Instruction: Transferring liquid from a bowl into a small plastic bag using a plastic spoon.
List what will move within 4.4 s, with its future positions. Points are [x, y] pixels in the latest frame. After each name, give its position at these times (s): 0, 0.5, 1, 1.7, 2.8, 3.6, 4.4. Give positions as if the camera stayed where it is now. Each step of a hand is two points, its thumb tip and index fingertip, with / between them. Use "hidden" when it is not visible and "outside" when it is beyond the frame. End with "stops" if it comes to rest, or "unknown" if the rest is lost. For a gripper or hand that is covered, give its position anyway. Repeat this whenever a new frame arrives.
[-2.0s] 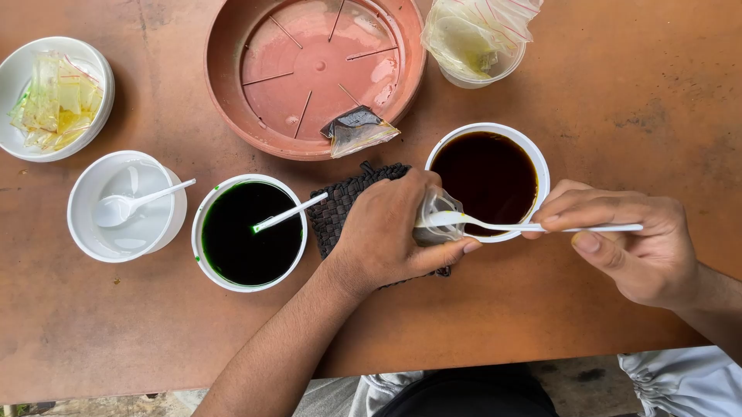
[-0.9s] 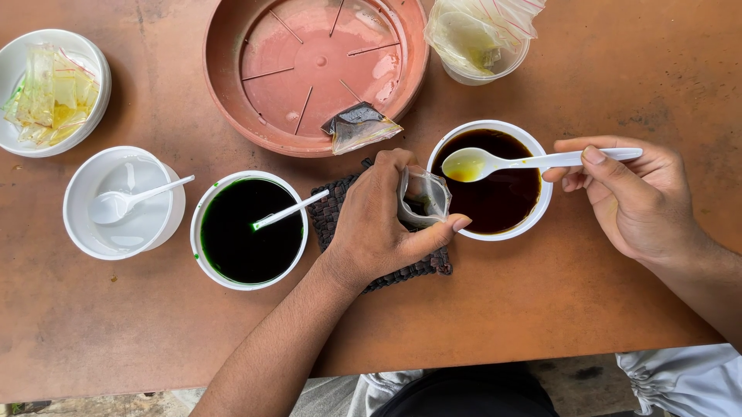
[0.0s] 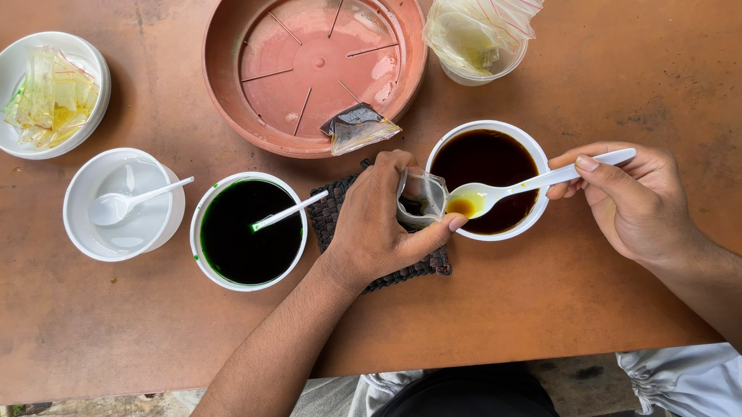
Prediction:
long white plastic spoon: [537, 182] [541, 187] [556, 184] [553, 203] [552, 164] [536, 173] [537, 184]
small clear plastic zip bag: [421, 197] [421, 198] [426, 205] [447, 228] [426, 206] stops
left hand: [460, 220]/[415, 179] [461, 221]/[415, 180] [462, 229]/[420, 189] [479, 247]/[451, 206] [463, 230]/[423, 186] [460, 224]/[419, 180] [460, 222]/[419, 182]
right hand: [582, 161]/[557, 161] [583, 161]/[560, 166] [605, 151]/[588, 155] [608, 185]/[579, 181] [605, 152]/[581, 147] [576, 160]/[553, 158] [577, 167]/[556, 167]

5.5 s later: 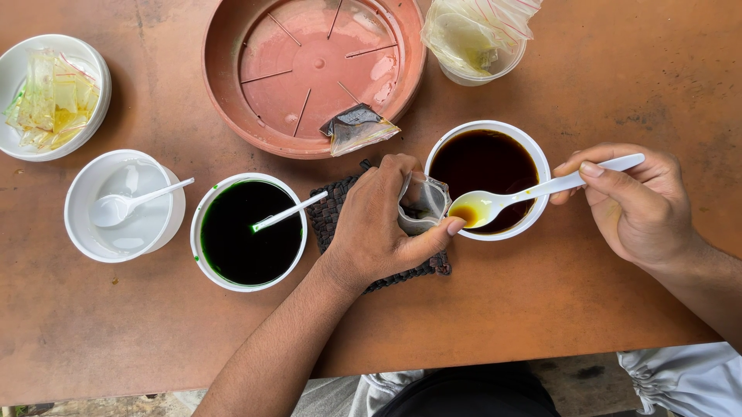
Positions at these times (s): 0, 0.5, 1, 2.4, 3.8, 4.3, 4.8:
long white plastic spoon: [541, 189] [569, 183] [544, 220] [548, 156] [541, 178] [543, 186] [546, 189]
small clear plastic zip bag: [423, 202] [437, 217] [446, 225] [413, 191] stops
left hand: [458, 223]/[418, 182] [464, 237]/[439, 194] [476, 240]/[446, 199] [447, 207]/[406, 169] [451, 209]/[409, 172] stops
right hand: [585, 169]/[563, 169] [630, 161]/[604, 162] [589, 222]/[564, 208] [600, 146]/[572, 142] [591, 157]/[560, 161] [593, 158]/[561, 168] [595, 160]/[564, 170]

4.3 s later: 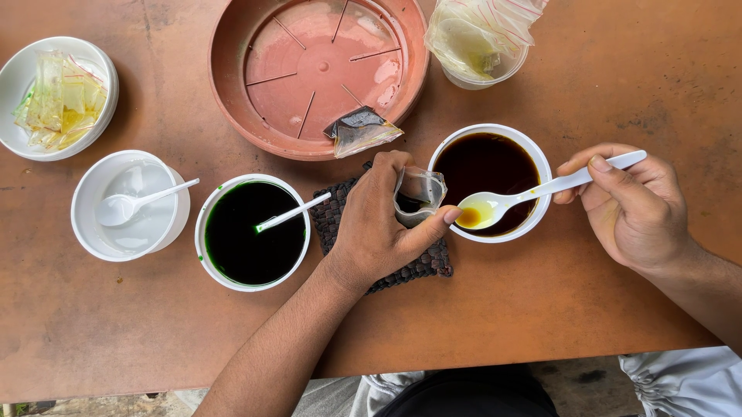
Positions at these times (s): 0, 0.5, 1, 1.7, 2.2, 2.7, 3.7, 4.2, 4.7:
long white plastic spoon: [545, 189] [547, 192] [553, 186] [558, 206] [539, 230] [561, 155] [538, 179] [539, 187] [542, 195]
small clear plastic zip bag: [419, 195] [418, 195] [422, 204] [446, 228] [443, 220] [421, 197] stops
left hand: [455, 211]/[414, 177] [455, 211]/[414, 176] [457, 226]/[415, 187] [487, 252]/[447, 202] [477, 240]/[437, 200] [456, 217]/[412, 179] stops
right hand: [594, 161]/[563, 171] [596, 164]/[566, 173] [608, 156]/[577, 165] [625, 194]/[588, 188] [589, 244]/[565, 232] [622, 146]/[591, 142] [585, 161]/[560, 161] [583, 169]/[558, 170] [588, 174]/[564, 174]

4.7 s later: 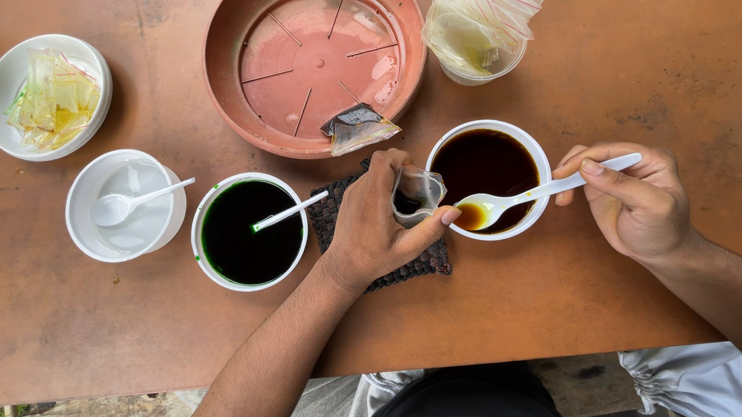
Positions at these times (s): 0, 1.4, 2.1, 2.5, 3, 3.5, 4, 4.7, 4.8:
long white plastic spoon: [541, 191] [555, 198] [534, 233] [531, 242] [567, 174] [537, 160] [535, 172] [536, 186] [537, 187]
small clear plastic zip bag: [417, 195] [442, 227] [444, 226] [444, 221] [432, 212] [416, 194] stops
left hand: [452, 212]/[410, 174] [481, 254]/[444, 208] [483, 252]/[447, 209] [477, 248]/[444, 203] [467, 235]/[428, 191] [450, 214]/[407, 173] stops
right hand: [587, 169]/[563, 170] [619, 175]/[587, 180] [582, 249]/[543, 219] [571, 263]/[539, 253] [644, 167]/[609, 157] [590, 151]/[558, 144] [582, 158]/[553, 152] [579, 164]/[553, 168] [580, 163]/[555, 169]

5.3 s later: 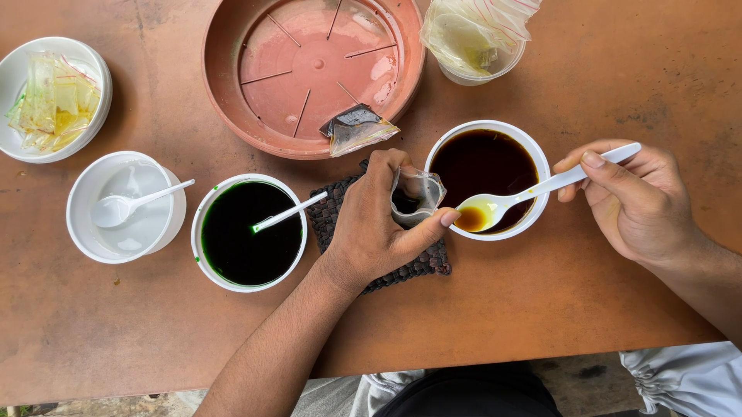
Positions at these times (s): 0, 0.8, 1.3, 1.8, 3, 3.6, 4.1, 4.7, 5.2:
long white plastic spoon: [541, 188] [562, 179] [545, 197] [530, 230] [547, 149] [551, 149] [552, 135] [530, 119] [520, 133]
small clear plastic zip bag: [416, 195] [437, 215] [442, 224] [439, 216] [365, 197] [402, 214] [397, 220] [413, 201] [404, 202]
left hand: [452, 214]/[409, 180] [472, 240]/[430, 193] [481, 247]/[441, 202] [475, 238]/[435, 194] [400, 225]/[374, 184] [454, 245]/[397, 184] [445, 244]/[393, 185] [452, 216]/[404, 177] [443, 215]/[394, 184]
right hand: [587, 159]/[561, 167] [626, 150]/[594, 154] [613, 183]/[569, 176] [585, 247]/[546, 225] [600, 121]/[581, 123] [625, 104]/[591, 124] [613, 94]/[598, 102] [584, 67]/[568, 81] [569, 92]/[546, 110]

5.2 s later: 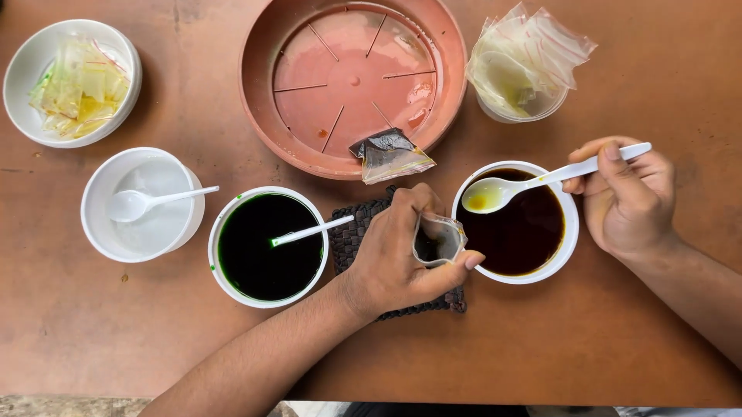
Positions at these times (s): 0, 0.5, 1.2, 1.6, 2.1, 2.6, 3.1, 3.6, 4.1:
long white plastic spoon: [551, 177] [553, 187] [560, 191] [577, 186] [576, 212] [552, 269] [578, 178] [559, 187] [552, 190]
small clear plastic zip bag: [437, 240] [438, 241] [441, 250] [447, 247] [449, 251] [451, 249] stops
left hand: [476, 259]/[428, 220] [476, 257]/[428, 223] [476, 269]/[435, 228] [480, 267]/[438, 230] [482, 269]/[446, 227] [481, 264]/[446, 223] [481, 266]/[443, 224] stops
right hand: [607, 146]/[580, 159] [607, 151]/[579, 171] [612, 150]/[585, 174] [644, 141]/[614, 164] [654, 187]/[619, 194] [596, 293]/[578, 269] [667, 120]/[616, 159] [632, 132]/[593, 173] [620, 141]/[581, 173]

